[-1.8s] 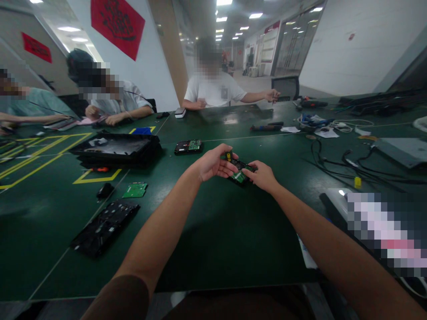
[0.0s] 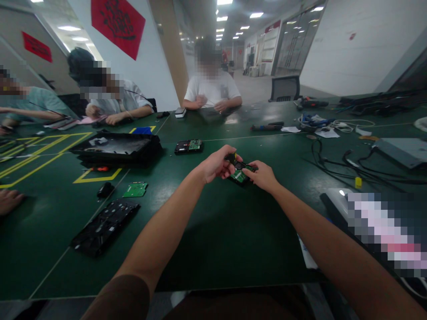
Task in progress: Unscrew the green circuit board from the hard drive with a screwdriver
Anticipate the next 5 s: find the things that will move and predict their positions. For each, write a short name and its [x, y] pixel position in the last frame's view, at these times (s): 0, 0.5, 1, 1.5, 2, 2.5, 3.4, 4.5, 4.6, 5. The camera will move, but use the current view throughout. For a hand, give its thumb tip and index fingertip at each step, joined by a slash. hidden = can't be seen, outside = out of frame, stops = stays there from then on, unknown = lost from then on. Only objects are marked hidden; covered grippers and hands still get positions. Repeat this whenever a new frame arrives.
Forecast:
yellow and black screwdriver: [232, 158] [227, 155] [230, 156] [229, 154] [230, 156] [229, 155] [228, 158] [224, 146] [225, 146] [229, 146]
left hand: [234, 148]/[241, 160] [230, 146]/[233, 156] [232, 146]/[240, 157] [231, 144]/[233, 155] [232, 146]/[236, 158] [231, 146]/[232, 155] [235, 150]/[234, 159] [232, 147]/[231, 141] [232, 149]/[232, 141] [234, 151]/[237, 139]

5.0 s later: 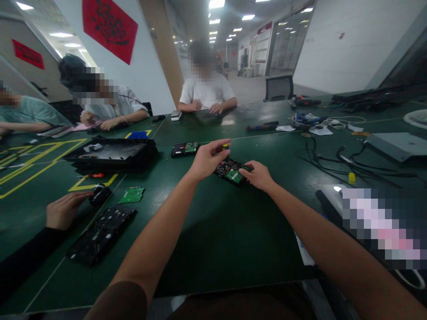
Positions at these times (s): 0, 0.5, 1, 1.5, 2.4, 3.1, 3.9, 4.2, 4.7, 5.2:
yellow and black screwdriver: [223, 148] [219, 146] [232, 152] [254, 155] hidden [250, 179] [238, 193] [234, 193] [242, 189] [262, 165]
black hard drive with circuit board: [231, 172] [231, 172] [231, 172] [231, 172] [229, 171] [237, 183] [228, 203] [222, 205] stops
bare black hard drive: [101, 234] [101, 234] [101, 234] [101, 234] [102, 231] [162, 192] [212, 166] [225, 165] [236, 168] [235, 169]
bright green circuit board: [132, 195] [132, 195] [132, 195] [132, 195] [132, 195] [190, 169] [237, 157] [248, 157] [252, 159] [252, 159]
dark green circuit board with white label: [234, 176] [234, 176] [234, 176] [234, 176] [236, 176] [248, 186] [241, 202] [236, 204] stops
left hand: [228, 152]/[231, 141] [226, 150]/[227, 141] [240, 155]/[236, 148] [167, 192]/[155, 181] [144, 203]/[135, 195] [192, 182]/[186, 174] [237, 170]/[230, 159] [249, 169]/[243, 159] [236, 157]/[233, 152] [244, 218]/[240, 188]
right hand: [240, 170]/[244, 166] [241, 166]/[244, 166] [240, 166]/[238, 149] [254, 159]/[252, 150] [233, 184]/[239, 161] [251, 198]/[242, 169] [247, 218]/[228, 182] [241, 217]/[224, 184] [241, 211]/[228, 178] [258, 165]/[258, 162]

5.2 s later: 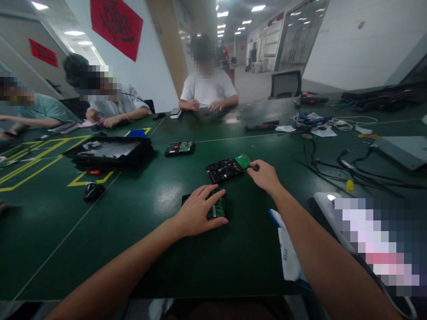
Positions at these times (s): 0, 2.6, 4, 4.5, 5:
black hard drive with circuit board: [204, 208] [89, 229] hidden hidden hidden
left hand: [226, 223]/[227, 191] [113, 196]/[99, 196] unknown

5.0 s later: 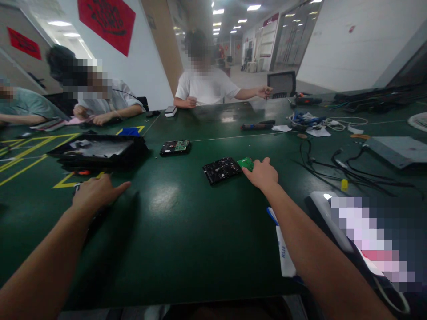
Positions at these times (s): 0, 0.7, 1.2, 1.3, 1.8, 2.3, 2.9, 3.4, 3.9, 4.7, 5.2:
bright green circuit board: [246, 164] [247, 163] [244, 165] [244, 166] [246, 165] [248, 162] [248, 160] [253, 158] [255, 156] stops
right hand: [244, 167]/[256, 164] [255, 161]/[257, 160] [243, 164]/[254, 164] [246, 163]/[254, 164] [242, 168]/[254, 165] [254, 164]/[257, 159] [256, 164]/[256, 160] [260, 162]/[260, 159] [263, 161]/[263, 157] stops

